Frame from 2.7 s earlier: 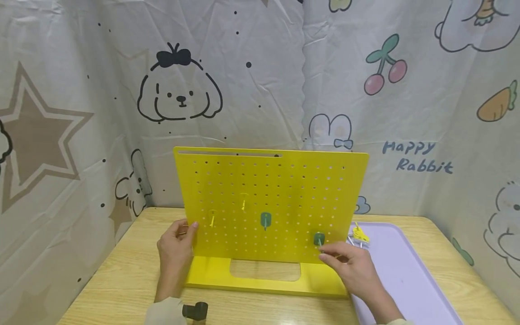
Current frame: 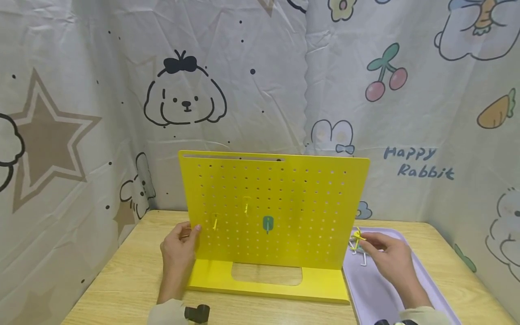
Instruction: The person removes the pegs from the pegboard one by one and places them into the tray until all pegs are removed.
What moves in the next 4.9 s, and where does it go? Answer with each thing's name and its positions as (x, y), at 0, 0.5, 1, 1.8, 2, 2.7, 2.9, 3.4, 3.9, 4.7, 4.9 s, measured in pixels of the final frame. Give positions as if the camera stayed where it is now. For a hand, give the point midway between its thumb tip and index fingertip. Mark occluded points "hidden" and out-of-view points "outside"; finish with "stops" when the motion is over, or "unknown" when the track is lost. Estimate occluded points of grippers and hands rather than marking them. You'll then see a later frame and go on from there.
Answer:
green peg hook: (268, 223) (268, 223) (268, 223) (268, 223) (268, 223) (275, 222) (284, 224) (317, 229) (353, 234) (366, 235) (361, 236)
right hand: (356, 236) (333, 235) (298, 233) (266, 230) (265, 231) (272, 232) (281, 234) (315, 238) (350, 243) (362, 241) (359, 241)

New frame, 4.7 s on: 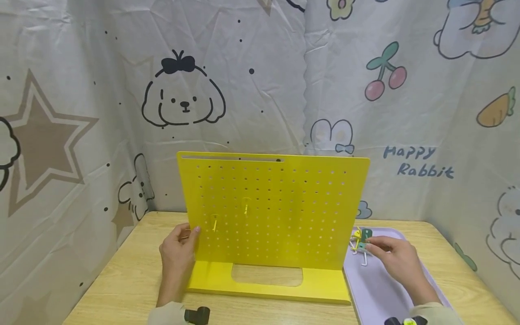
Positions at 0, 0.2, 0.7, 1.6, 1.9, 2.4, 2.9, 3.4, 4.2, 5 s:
green peg hook: (366, 235) (362, 236) (355, 238) (357, 245) stops
yellow peg hook: (246, 206) (246, 206) (246, 206) (246, 206) (246, 206) (246, 206) (246, 206) (246, 206) (246, 204) (264, 210)
right hand: (362, 240) (360, 241) (354, 243) (354, 235) (344, 230) (313, 226) (276, 223) (251, 218) (243, 214) (260, 223)

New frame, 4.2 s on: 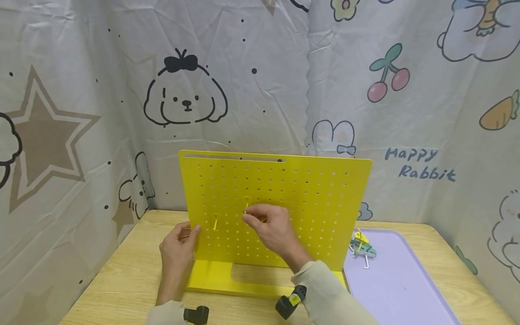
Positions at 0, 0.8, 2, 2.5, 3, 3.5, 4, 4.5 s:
yellow peg hook: (247, 204) (265, 210) (361, 233) (369, 235) (365, 241) (353, 252) stops
right hand: (243, 214) (261, 223) (359, 244) (365, 241) (360, 249) (358, 250) (360, 244) (360, 238)

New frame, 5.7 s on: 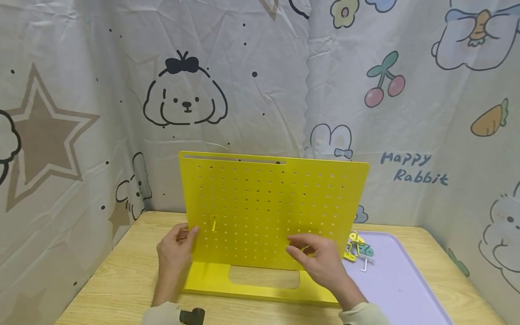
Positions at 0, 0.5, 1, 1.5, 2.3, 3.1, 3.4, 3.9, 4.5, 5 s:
yellow peg hook: (214, 222) (214, 222) (214, 222) (214, 223) (213, 223) (233, 229) (256, 233) (307, 239) (359, 245) (366, 244)
right hand: (285, 241) (249, 236) (221, 233) (210, 230) (209, 230) (229, 239) (253, 244) (305, 252) (355, 256) (361, 251)

